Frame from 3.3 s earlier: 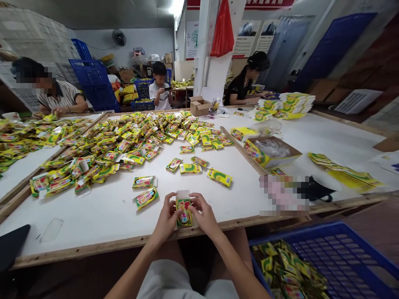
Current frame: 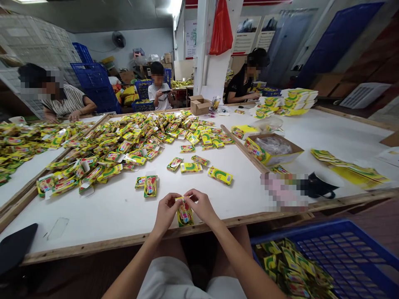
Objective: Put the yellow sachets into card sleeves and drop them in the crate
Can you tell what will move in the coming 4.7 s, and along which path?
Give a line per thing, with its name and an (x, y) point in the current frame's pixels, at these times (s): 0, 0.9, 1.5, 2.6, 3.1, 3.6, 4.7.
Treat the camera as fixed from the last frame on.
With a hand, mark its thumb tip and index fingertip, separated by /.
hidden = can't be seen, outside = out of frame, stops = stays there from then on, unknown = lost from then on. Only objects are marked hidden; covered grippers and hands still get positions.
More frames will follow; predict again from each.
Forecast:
yellow sachet in card sleeve: (184, 213) (183, 211) (182, 210) (182, 212) (199, 208) hidden hidden
yellow sachet in card sleeve: (150, 186) (150, 186) (150, 186) (150, 186) (150, 186) (157, 184) (186, 210)
left hand: (182, 198)/(182, 197) (181, 202)/(182, 198) (182, 202)/(183, 198) (184, 206)/(183, 199) (176, 199)/(172, 188) (160, 186)/(153, 176) (185, 201)/(183, 194)
right hand: (185, 196)/(184, 198) (188, 197)/(190, 198) (187, 194)/(190, 197) (187, 209)/(186, 196) (205, 205)/(204, 193) (249, 218)/(248, 209) (188, 197)/(187, 194)

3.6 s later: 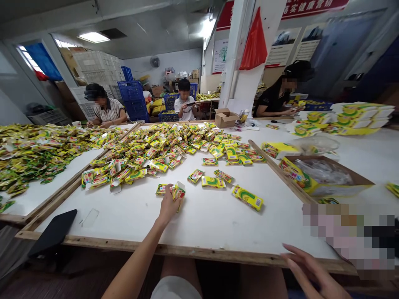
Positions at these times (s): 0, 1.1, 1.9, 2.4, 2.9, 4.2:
yellow sachet in card sleeve: (178, 194) (206, 228) (205, 232) hidden hidden hidden
yellow sachet in card sleeve: (162, 189) (162, 189) (162, 189) (172, 191) (206, 227) (204, 228)
left hand: (180, 196)/(174, 185) (206, 219)/(204, 210) (205, 219)/(206, 217) (172, 197)/(174, 182) (206, 223)/(199, 208) (200, 212)/(200, 213)
right hand: (288, 260)/(286, 247) (210, 215)/(208, 210) (206, 217)/(205, 218) (309, 262)/(307, 257) (210, 219)/(212, 211) (203, 211)/(203, 215)

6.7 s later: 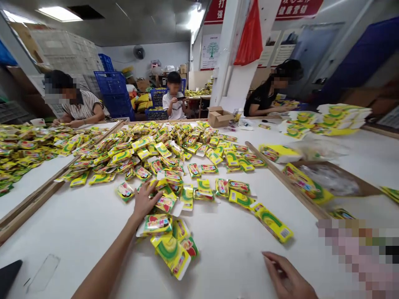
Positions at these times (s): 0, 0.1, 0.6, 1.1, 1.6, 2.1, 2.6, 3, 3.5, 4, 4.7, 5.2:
yellow sachet in card sleeve: (157, 224) (172, 229) (184, 237) (165, 235) stops
yellow sachet in card sleeve: (171, 253) (187, 272) (195, 285) (182, 256) stops
yellow sachet in card sleeve: (189, 245) (205, 289) (205, 289) (205, 289) (205, 289) (205, 289) (205, 289) (205, 289) (205, 289) (205, 289) (217, 281) (232, 292)
yellow sachet in card sleeve: hidden hidden hidden (217, 263) (230, 255) (246, 285) (245, 290) (247, 295) (245, 290) (246, 295) hidden hidden
yellow sachet in card sleeve: hidden hidden hidden (231, 260) (233, 259) (244, 225) stops
left hand: (160, 192)/(158, 181) (174, 194)/(170, 183) (178, 251)/(175, 227) (229, 283)/(235, 265) (234, 257)/(213, 229) (246, 273)/(231, 249) (238, 271)/(232, 256) (241, 270)/(239, 265) (236, 262)/(234, 260) (240, 276)/(238, 268) (216, 291)/(214, 267) (225, 275)/(210, 254)
right hand: (264, 261)/(264, 255) (259, 259)/(255, 255) outside/(214, 295) (263, 274)/(260, 292) (254, 278)/(252, 254) (260, 264)/(256, 246) (247, 262)/(242, 256) (246, 266)/(242, 263) (243, 257)/(241, 258) (247, 274)/(242, 267) outside (242, 272)/(240, 263)

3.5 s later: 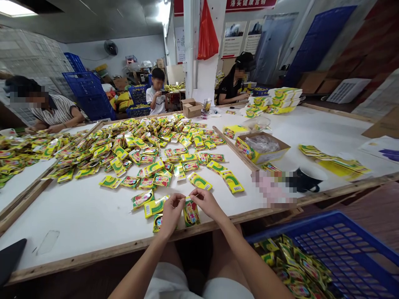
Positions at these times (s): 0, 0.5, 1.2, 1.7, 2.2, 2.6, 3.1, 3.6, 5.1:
yellow sachet in card sleeve: (156, 207) (156, 207) (156, 207) (156, 207) (156, 207) (156, 207) (156, 207) (156, 207) (166, 219)
yellow sachet in card sleeve: (158, 222) (158, 222) (176, 215) (180, 213) (177, 215) (177, 215) (176, 216) (176, 216) hidden
left hand: (185, 199)/(186, 200) (187, 206)/(188, 203) (176, 221)/(176, 209) (177, 206)/(171, 200) (175, 205)/(175, 199) (175, 202)/(176, 201) (174, 205)/(176, 202) (175, 207)/(174, 206) (162, 208)/(164, 205)
right hand: (190, 196)/(190, 198) (191, 203)/(190, 202) (214, 211)/(211, 212) (189, 204)/(190, 201) (182, 199)/(180, 196) (178, 200)/(178, 202) (179, 206)/(178, 203) (177, 205)/(176, 204) (167, 206)/(164, 206)

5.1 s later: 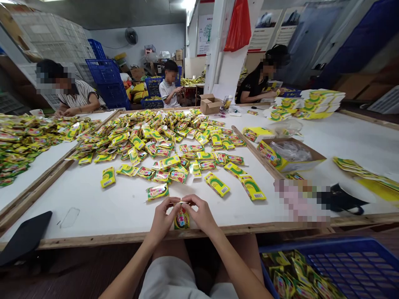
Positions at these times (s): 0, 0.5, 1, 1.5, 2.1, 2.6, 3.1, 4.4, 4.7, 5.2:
yellow sachet in card sleeve: (158, 192) (158, 192) (158, 192) (158, 192) (158, 193) (179, 210) (182, 214) (191, 215) hidden hidden
yellow sachet in card sleeve: (181, 216) (181, 216) (182, 217) (182, 217) (208, 219) hidden hidden hidden hidden hidden
yellow sachet in card sleeve: (178, 175) (178, 175) (178, 175) (178, 175) (178, 175) (178, 175) (178, 175) (178, 175) (182, 175) (187, 211)
left hand: (180, 205)/(181, 202) (179, 202)/(181, 200) (179, 208)/(181, 204) (176, 202)/(177, 205) (168, 201)/(162, 189) (170, 215)/(176, 199) (182, 209)/(182, 202) (179, 199)/(183, 197) (182, 184)/(189, 168) (188, 208)/(183, 196)
right hand: (185, 203)/(182, 203) (184, 200)/(182, 201) (184, 207)/(183, 206) (181, 202)/(179, 203) (208, 206)/(204, 205) (202, 211)/(200, 205) (184, 208)/(184, 201) (196, 202)/(194, 204) (259, 227)/(260, 226) (195, 202)/(195, 197)

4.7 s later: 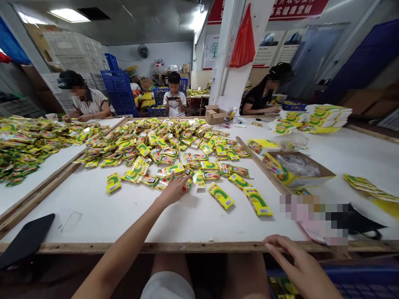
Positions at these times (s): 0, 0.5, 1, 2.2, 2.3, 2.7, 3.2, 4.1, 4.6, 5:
yellow sachet in card sleeve: (221, 196) (221, 196) (221, 196) (221, 196) (220, 194) (193, 215) (200, 226) (200, 228) (302, 290) hidden
yellow sachet in card sleeve: (186, 184) (190, 223) (191, 227) hidden hidden hidden hidden hidden hidden hidden
yellow sachet in card sleeve: hidden (185, 180) (185, 180) (185, 180) (185, 180) (185, 180) (185, 180) (185, 180) (186, 180) (176, 190)
left hand: (185, 193)/(193, 178) (191, 220)/(186, 207) (188, 214)/(190, 209) (187, 220)/(187, 219) (185, 221)/(185, 219) (188, 213)/(184, 204) (196, 216)/(197, 212) (196, 215)/(196, 213) (190, 192)/(191, 178) (172, 192)/(171, 190)
right hand: (266, 246)/(267, 246) (199, 214)/(199, 209) (196, 212)/(194, 207) (236, 212)/(237, 202) (221, 206)/(223, 192) (197, 214)/(195, 211) (203, 211)/(202, 212) (201, 214)/(200, 214) (283, 245)/(281, 244) (222, 228)/(220, 227)

